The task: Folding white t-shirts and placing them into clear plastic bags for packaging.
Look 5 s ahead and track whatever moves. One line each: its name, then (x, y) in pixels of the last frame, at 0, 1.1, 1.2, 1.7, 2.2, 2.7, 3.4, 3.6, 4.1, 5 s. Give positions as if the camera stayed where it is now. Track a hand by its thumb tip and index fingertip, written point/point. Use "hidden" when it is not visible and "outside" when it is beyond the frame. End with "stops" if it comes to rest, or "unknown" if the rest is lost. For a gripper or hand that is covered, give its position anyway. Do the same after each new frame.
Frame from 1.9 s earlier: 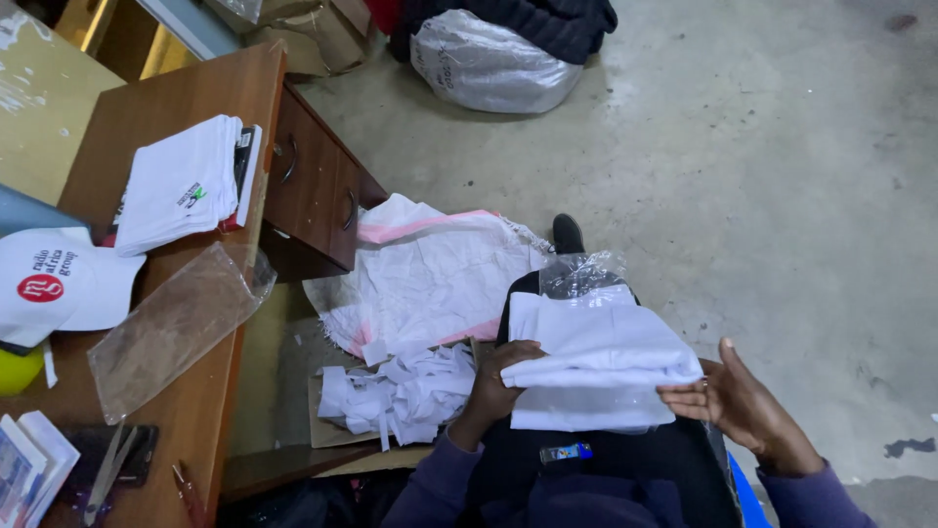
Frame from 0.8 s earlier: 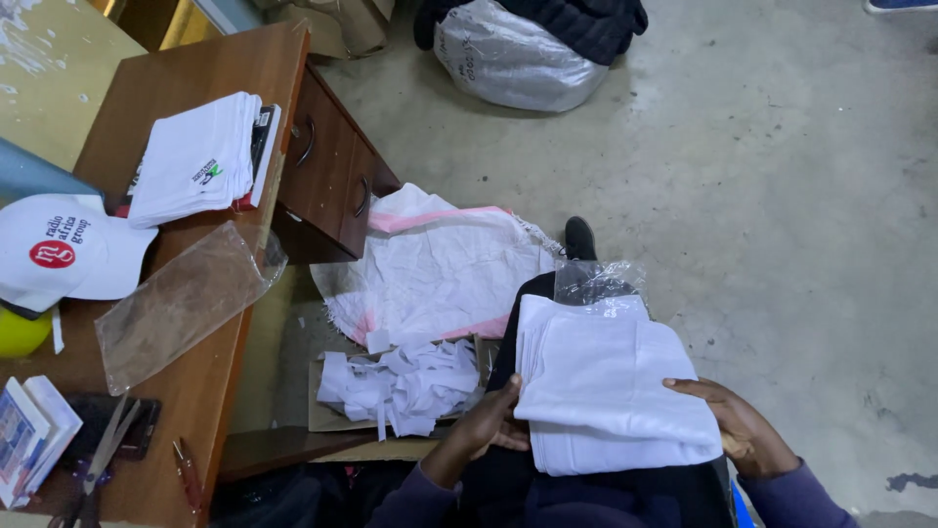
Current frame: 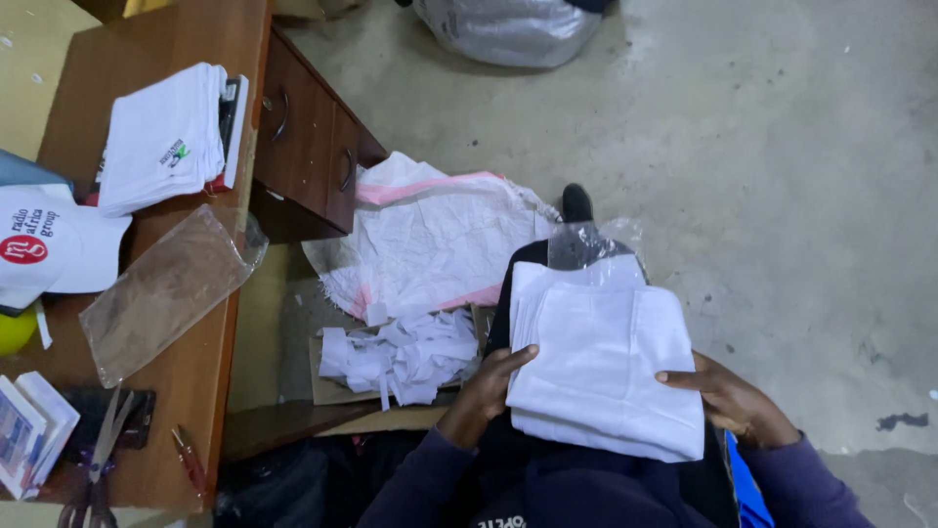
stack of folded white cloth with green and black logo: (605, 370) (616, 279) (609, 314) (604, 365) (594, 333) (587, 325) (598, 324) (595, 323) (597, 377) (596, 377)
left hand: (533, 356)/(549, 356) (526, 325)/(522, 291) (526, 305)/(517, 273) (549, 394)/(565, 394) (537, 352)/(525, 334) (556, 318)/(515, 295) (546, 314)/(537, 270) (546, 318)/(508, 261) (487, 385)/(494, 349) (538, 360)/(517, 349)
right hand: (658, 386)/(636, 356) (684, 340)/(666, 317) (690, 325)/(669, 304) (666, 420)/(643, 379) (663, 332)/(661, 326) (662, 313)/(666, 319) (646, 309)/(663, 311) (638, 345)/(661, 310) (691, 391)/(687, 405) (655, 348)/(661, 353)

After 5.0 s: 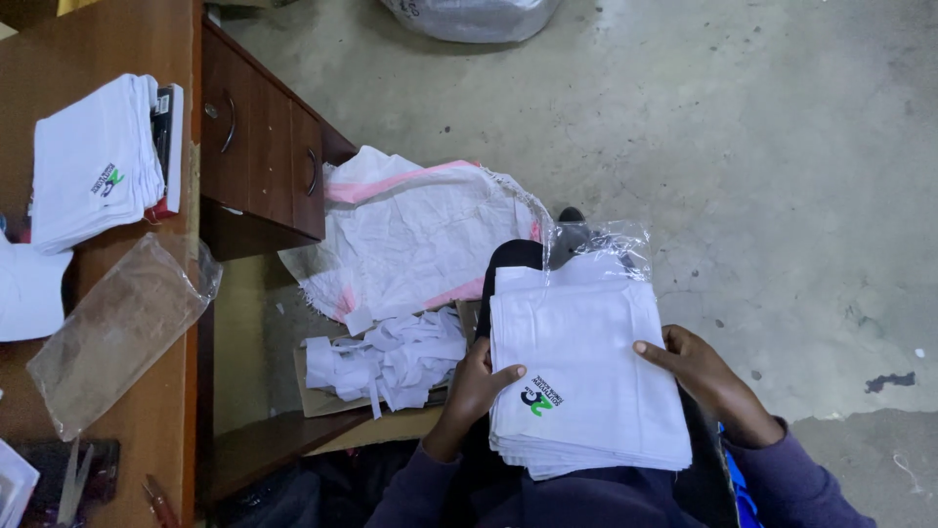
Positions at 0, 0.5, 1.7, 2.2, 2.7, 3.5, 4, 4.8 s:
stack of folded white cloth with green and black logo: (585, 377) (583, 392) (598, 402) (576, 365) (573, 359) (571, 372) (572, 363) (571, 363)
left hand: (524, 365)/(501, 352) (513, 376)/(494, 328) (504, 375)/(519, 350) (516, 397)/(535, 378) (515, 453)/(529, 410) (532, 453)/(543, 438) (527, 442)/(538, 430) (517, 436)/(535, 430)
right hand: (643, 344)/(650, 346) (647, 401)/(625, 367) (687, 415)/(650, 394) (637, 419)/(616, 400) (650, 470)/(615, 390) (647, 465)/(628, 427) (657, 405)/(646, 387) (653, 437)/(614, 442)

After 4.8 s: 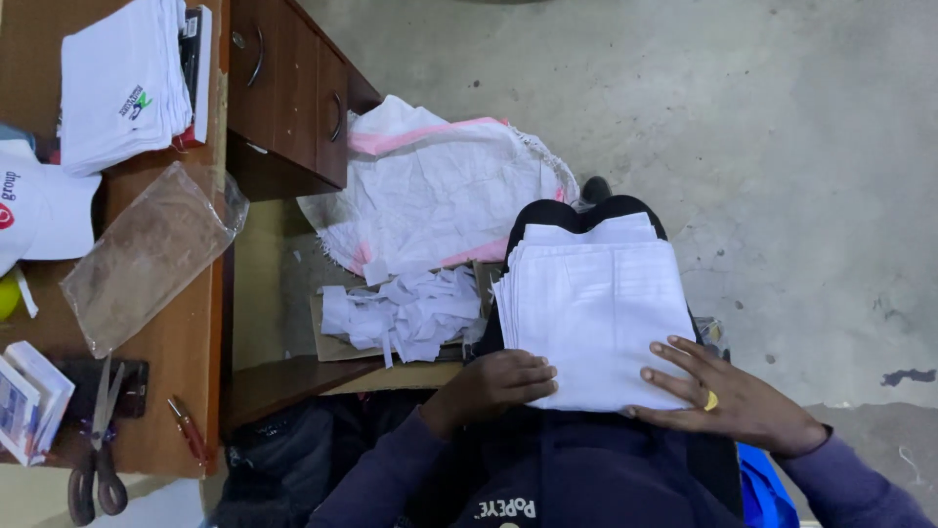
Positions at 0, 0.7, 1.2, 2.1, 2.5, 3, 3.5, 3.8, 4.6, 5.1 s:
stack of folded white cloth with green and black logo: (596, 326) (596, 326) (597, 326) (597, 326) (598, 309) (591, 299) (590, 291) (595, 290) (598, 306) (593, 314)
left hand: (535, 392)/(555, 387) (549, 418)/(558, 411) (522, 395)/(552, 384) (525, 386)/(532, 378) (542, 387)/(510, 305) (530, 302)/(512, 277) (552, 285)/(560, 255) (623, 273)/(591, 260) (617, 318)/(599, 265) (581, 308)/(588, 307)
right hand: (673, 404)/(634, 406) (669, 417)/(653, 383) (669, 420)/(640, 373) (670, 399)/(661, 348) (677, 342)/(675, 328) (659, 282)/(669, 278) (644, 265)/(661, 266) (651, 260)/(664, 266) (639, 321)/(658, 304) (674, 337)/(683, 299)

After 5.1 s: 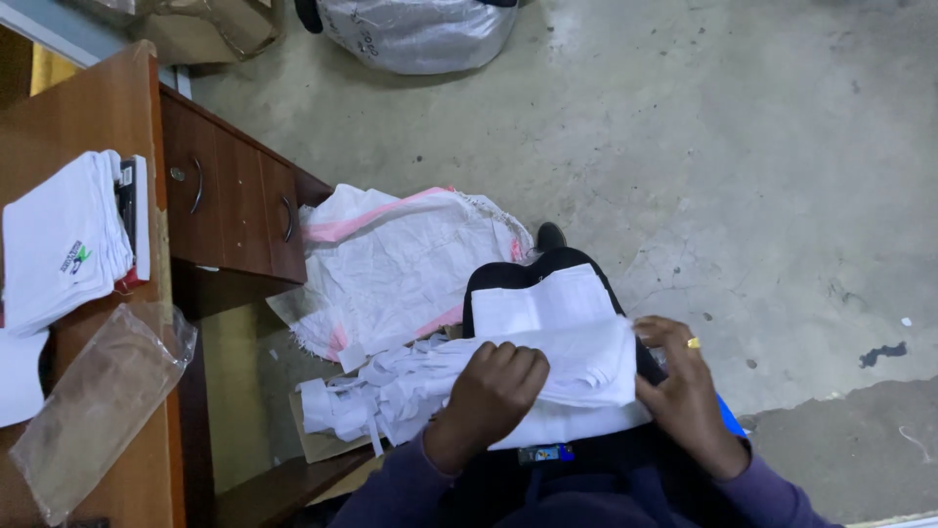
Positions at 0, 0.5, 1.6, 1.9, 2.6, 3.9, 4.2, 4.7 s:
stack of folded white cloth with green and black logo: (545, 367) (552, 347) (568, 362) (553, 352) (536, 358) (552, 355) (565, 353) (571, 353)
left hand: (528, 366)/(534, 364) (589, 410)/(583, 381) (554, 335)/(521, 307) (573, 346)/(521, 286) (517, 321)/(491, 281) (498, 293)/(482, 269) (523, 290)/(516, 279) (529, 300)/(521, 289)
right hand: (629, 372)/(627, 334) (615, 352)/(615, 339) (605, 314)/(593, 291) (596, 318)/(567, 282) (543, 358)/(542, 305) (565, 389)/(551, 338) (571, 379)/(593, 321) (596, 360)/(602, 324)

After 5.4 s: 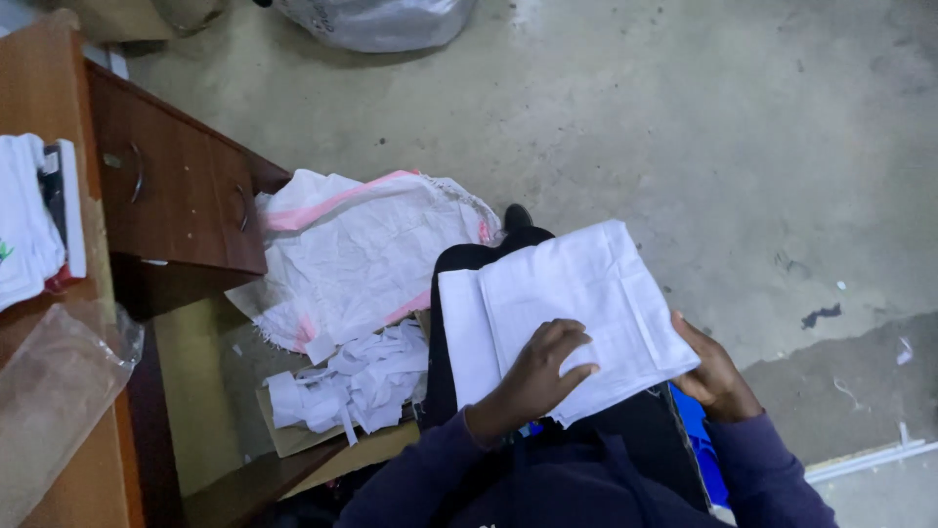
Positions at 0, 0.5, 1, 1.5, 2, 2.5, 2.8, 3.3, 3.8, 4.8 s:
stack of folded white cloth with green and black logo: (583, 320) (579, 314) (584, 325) (553, 280) (532, 331) (536, 336) (534, 336) (543, 328) (535, 335) (503, 338)
left hand: (600, 368)/(596, 339) (589, 378)/(606, 344) (586, 382)/(604, 353) (487, 267)/(488, 208) (459, 405)/(483, 396) (599, 415)/(599, 375) (569, 375)/(568, 363) (524, 388)/(524, 374) (590, 403)/(597, 382) (377, 416)/(372, 408)
right hand: (677, 309)/(640, 316) (657, 335)/(650, 300) (641, 346)/(634, 318) (625, 287)/(593, 270) (609, 400)/(574, 387) (620, 316)/(615, 327) (600, 290)/(598, 297) (594, 273)/(596, 271) (612, 281)/(613, 270) (590, 307)/(601, 293)

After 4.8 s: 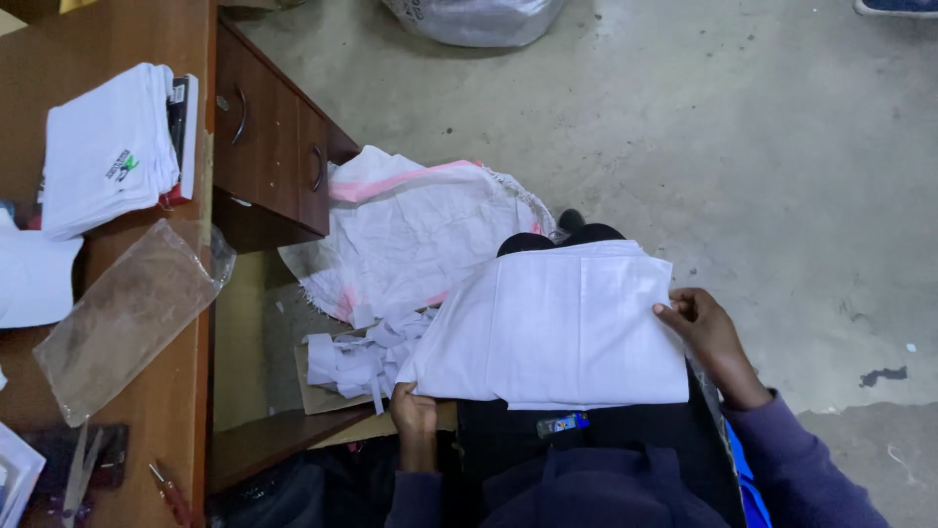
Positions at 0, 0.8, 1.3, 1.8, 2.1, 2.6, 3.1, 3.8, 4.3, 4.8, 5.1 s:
stack of folded white cloth with green and black logo: (557, 326) (544, 318) (526, 327) (522, 323) (558, 313) (582, 302) (600, 310) (596, 322) (595, 318) (595, 325) (600, 318)
left hand: (415, 381)/(411, 373) (413, 385)/(397, 369) (381, 360)/(382, 370) (369, 355)/(369, 369) (457, 305)/(451, 329) (653, 343)/(656, 350) (683, 364)/(671, 355) (525, 239)/(527, 252) (560, 316)/(550, 281) (531, 297)/(512, 284) (561, 284)/(555, 273)
right hand: (659, 307)/(669, 297) (636, 260)/(650, 237) (572, 365)/(576, 315) (517, 368)/(519, 315) (489, 412)/(495, 335) (518, 437)/(523, 397) (595, 487)/(608, 488) (570, 340)/(581, 290) (640, 323)/(648, 276) (649, 292)/(641, 290) (648, 279)/(648, 257)

